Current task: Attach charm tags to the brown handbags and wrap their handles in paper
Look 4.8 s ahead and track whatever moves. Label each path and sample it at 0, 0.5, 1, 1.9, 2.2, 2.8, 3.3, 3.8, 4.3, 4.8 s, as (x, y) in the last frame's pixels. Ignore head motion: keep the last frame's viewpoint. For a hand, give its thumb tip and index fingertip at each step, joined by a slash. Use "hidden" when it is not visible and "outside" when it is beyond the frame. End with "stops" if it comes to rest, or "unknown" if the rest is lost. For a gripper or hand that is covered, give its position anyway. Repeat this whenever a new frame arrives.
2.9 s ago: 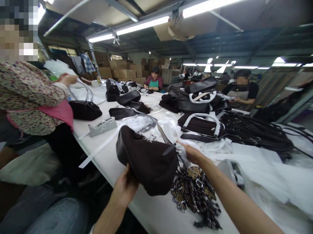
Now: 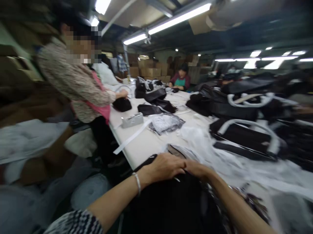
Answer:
dark brown handbag: (164, 201) (143, 167) (182, 216) (180, 215) (180, 210) outside stops
left hand: (188, 173)/(186, 169) (192, 177)/(197, 177) (183, 168)/(181, 167) (192, 187)/(192, 182) (191, 181)/(190, 179) (218, 187)/(222, 184) outside outside outside (218, 206)/(219, 199)

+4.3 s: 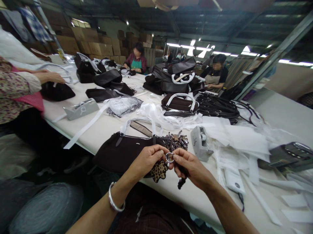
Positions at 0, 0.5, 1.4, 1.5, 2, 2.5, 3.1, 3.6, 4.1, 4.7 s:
dark brown handbag: (125, 153) (125, 153) (125, 153) (125, 153) (125, 153) (125, 153) (125, 153) (125, 153) (125, 153) (134, 152)
leopard-print charm tag with ring: (167, 168) (168, 163) (167, 168) (166, 169) (164, 172) (159, 170) (154, 172) (155, 172) (162, 164) (159, 147)
left hand: (166, 152)/(169, 154) (154, 142)/(156, 139) (159, 163)/(156, 173) (160, 165)/(161, 172) (155, 166)/(153, 173) (156, 165)/(156, 171) (157, 158)/(153, 165) (159, 157)/(151, 163) (154, 144)/(152, 151) (159, 134)/(155, 135)
right hand: (174, 155)/(173, 160) (171, 157)/(172, 162) (170, 159)/(169, 163) (169, 160)/(168, 165) (166, 162)/(167, 168) (158, 169)/(159, 175) (157, 162)/(159, 168) (156, 162)/(156, 166) (160, 151)/(160, 157) (159, 137)/(160, 141)

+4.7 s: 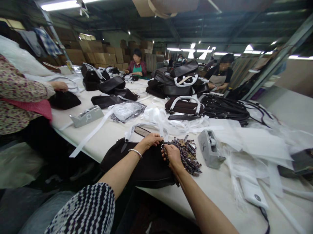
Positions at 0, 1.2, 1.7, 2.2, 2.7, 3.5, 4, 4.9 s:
dark brown handbag: (139, 162) (135, 166) (134, 167) (134, 168) (134, 169) (135, 173) (135, 172) (123, 180)
leopard-print charm tag with ring: (165, 154) (163, 152) (163, 153) (162, 153) (165, 156) (170, 158) (169, 158) (153, 167)
left hand: (164, 140)/(161, 142) (159, 143)/(158, 143) (160, 146)/(160, 144) (160, 146)/(160, 145) (158, 145)/(157, 144) (160, 148)/(159, 147) (159, 147)/(158, 147) (161, 158)/(160, 160)
right hand: (164, 144)/(166, 148) (163, 144)/(164, 148) (162, 145)/(164, 149) (161, 145)/(163, 148) (162, 153)/(164, 154) (170, 153)/(171, 157) (165, 151)/(168, 154) (161, 179)/(159, 166)

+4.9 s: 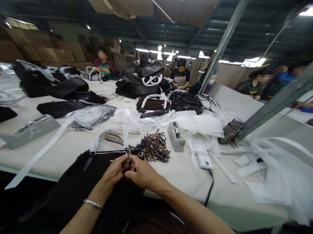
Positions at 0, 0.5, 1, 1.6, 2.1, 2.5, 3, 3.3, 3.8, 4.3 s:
dark brown handbag: (90, 187) (101, 178) (107, 170) stops
leopard-print charm tag with ring: (127, 165) (128, 169) (129, 153) stops
left hand: (132, 155)/(131, 156) (135, 155)/(133, 157) (131, 150)/(129, 148) (198, 167)/(198, 168) (193, 167)/(193, 167) (190, 159)/(192, 161) (176, 190)/(182, 175) (141, 168)/(148, 177) (133, 151)/(139, 160) (131, 140)/(133, 149)
right hand: (131, 173)/(128, 162) (198, 165)/(196, 167) (198, 168)/(196, 171) (203, 162)/(203, 160) (212, 161)/(214, 161) (246, 172)/(251, 172) (192, 184)/(193, 184) (172, 186)/(174, 185) (141, 159)/(140, 151) (131, 147)/(132, 148)

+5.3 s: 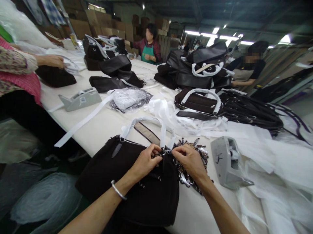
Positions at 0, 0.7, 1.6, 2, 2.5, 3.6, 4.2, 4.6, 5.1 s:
leopard-print charm tag with ring: (156, 159) (156, 166) (156, 162) (153, 165) stops
left hand: (161, 158)/(161, 152) (160, 150)/(160, 154) (162, 162)/(161, 153) (159, 158)/(157, 155) (159, 158)/(157, 155) (156, 150)/(155, 154) (158, 155)/(154, 156) (151, 144)/(147, 146) (154, 151)/(157, 153)
right hand: (175, 151)/(173, 155) (166, 150)/(164, 152) (164, 148)/(162, 149) (166, 153)/(164, 154) (165, 152)/(165, 156) (159, 152)/(161, 155) (163, 152)/(161, 156) (163, 155)/(160, 153) (160, 161)/(157, 155)

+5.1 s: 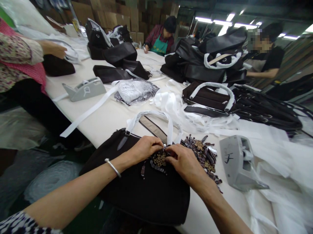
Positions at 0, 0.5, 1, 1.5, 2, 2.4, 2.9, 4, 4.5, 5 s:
left hand: (162, 147)/(164, 150) (166, 148)/(165, 150) (164, 153)/(164, 156) (163, 152)/(165, 156) (163, 153)/(164, 156) (164, 153)/(164, 156) (163, 153)/(164, 156) (165, 148)/(165, 151) (163, 152)/(162, 155) (167, 158)/(164, 159)
right hand: (168, 158)/(165, 152) (171, 156)/(167, 148) (168, 156)/(166, 156) (169, 155)/(166, 156) (169, 154)/(168, 154) (170, 155)/(167, 157) (169, 155)/(166, 158) (173, 165)/(166, 160) (173, 161)/(171, 159) (175, 160)/(175, 157)

